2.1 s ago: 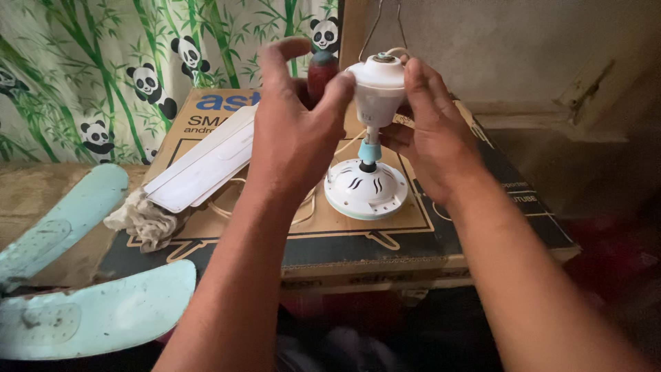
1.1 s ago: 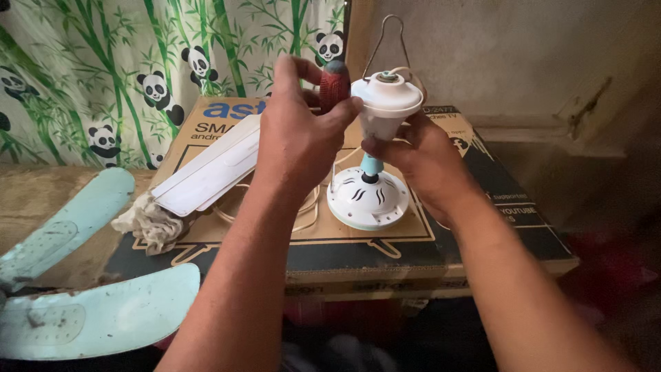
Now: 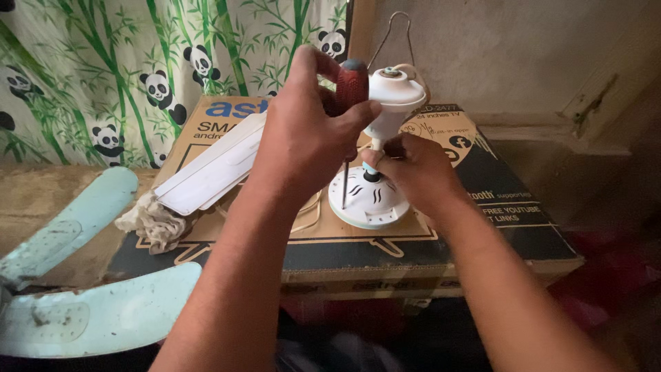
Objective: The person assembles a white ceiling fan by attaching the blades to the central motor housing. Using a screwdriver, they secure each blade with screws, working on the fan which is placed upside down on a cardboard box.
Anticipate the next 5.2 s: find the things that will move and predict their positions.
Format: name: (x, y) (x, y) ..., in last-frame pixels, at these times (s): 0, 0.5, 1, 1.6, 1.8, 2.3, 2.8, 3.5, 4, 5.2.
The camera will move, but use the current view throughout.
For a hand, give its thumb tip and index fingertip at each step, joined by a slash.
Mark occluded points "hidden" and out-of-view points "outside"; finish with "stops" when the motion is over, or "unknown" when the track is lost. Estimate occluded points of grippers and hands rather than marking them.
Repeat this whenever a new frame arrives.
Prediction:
left hand: (374, 107)/(335, 78) (367, 106)/(357, 54) (364, 94)/(350, 45) (364, 93)/(353, 51) (357, 90)/(354, 52) (356, 65)/(357, 19) (340, 79)/(339, 35) (367, 83)/(329, 58) (371, 97)/(352, 78) (356, 78)/(359, 53)

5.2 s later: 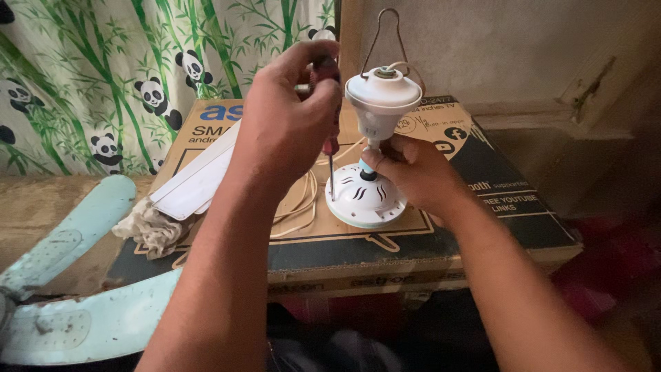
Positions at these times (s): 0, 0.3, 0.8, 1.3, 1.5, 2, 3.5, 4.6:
left hand: (336, 76)/(338, 51) (355, 79)/(306, 55) (353, 91)/(335, 52) (340, 89)/(341, 49) (361, 93)/(330, 74) (327, 70)/(326, 47) (350, 90)/(344, 46) (341, 82)/(322, 41)
right hand: (366, 154)/(369, 152) (366, 155)/(371, 150) (366, 153)/(369, 148) (365, 155)/(368, 155) (366, 155)/(367, 156) (363, 153)/(367, 151) (350, 78)/(395, 57) (371, 60)/(394, 61)

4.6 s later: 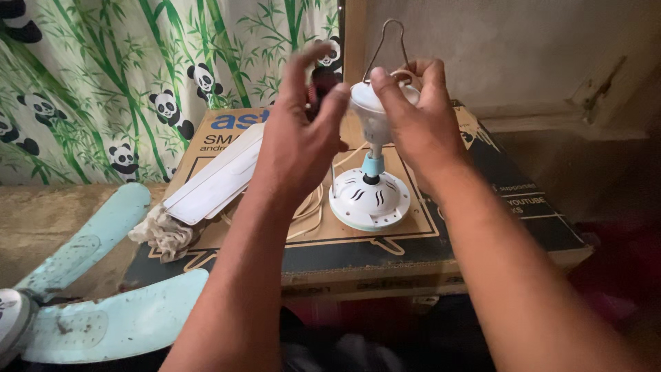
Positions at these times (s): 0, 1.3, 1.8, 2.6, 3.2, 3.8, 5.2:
red-handled screwdriver: (328, 129) (332, 128) (327, 125) (351, 146) (345, 137) (349, 140) (351, 138)
left hand: (347, 90)/(329, 51) (347, 102)/(325, 69) (335, 90)/(328, 59) (366, 109)/(361, 104) (363, 105)/(351, 103) (369, 109)/(362, 73) (365, 105)/(337, 55)
right hand: (375, 68)/(398, 69) (387, 80)/(386, 80) (389, 80)/(387, 80) (382, 70)/(381, 81) (381, 64)/(368, 82) (384, 68)/(371, 82) (342, 94)/(343, 92)

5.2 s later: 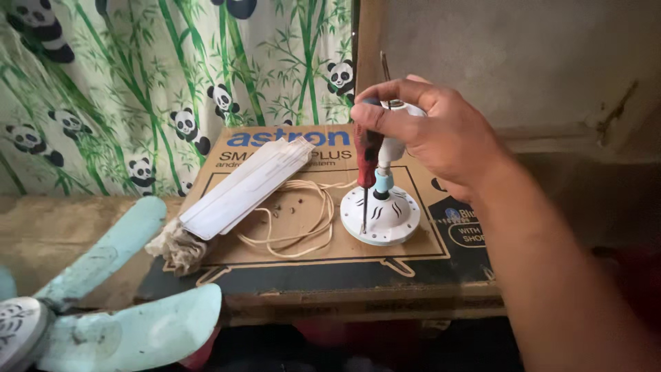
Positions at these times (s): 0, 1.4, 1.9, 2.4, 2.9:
left hand: (383, 129)/(357, 80) (383, 117)/(376, 103) (398, 133)/(383, 123) (377, 115)/(376, 90) (402, 128)/(383, 100)
right hand: (361, 118)/(362, 115) (392, 115)/(381, 96) (389, 127)/(396, 93) (399, 115)/(397, 92) (399, 111)/(395, 92)

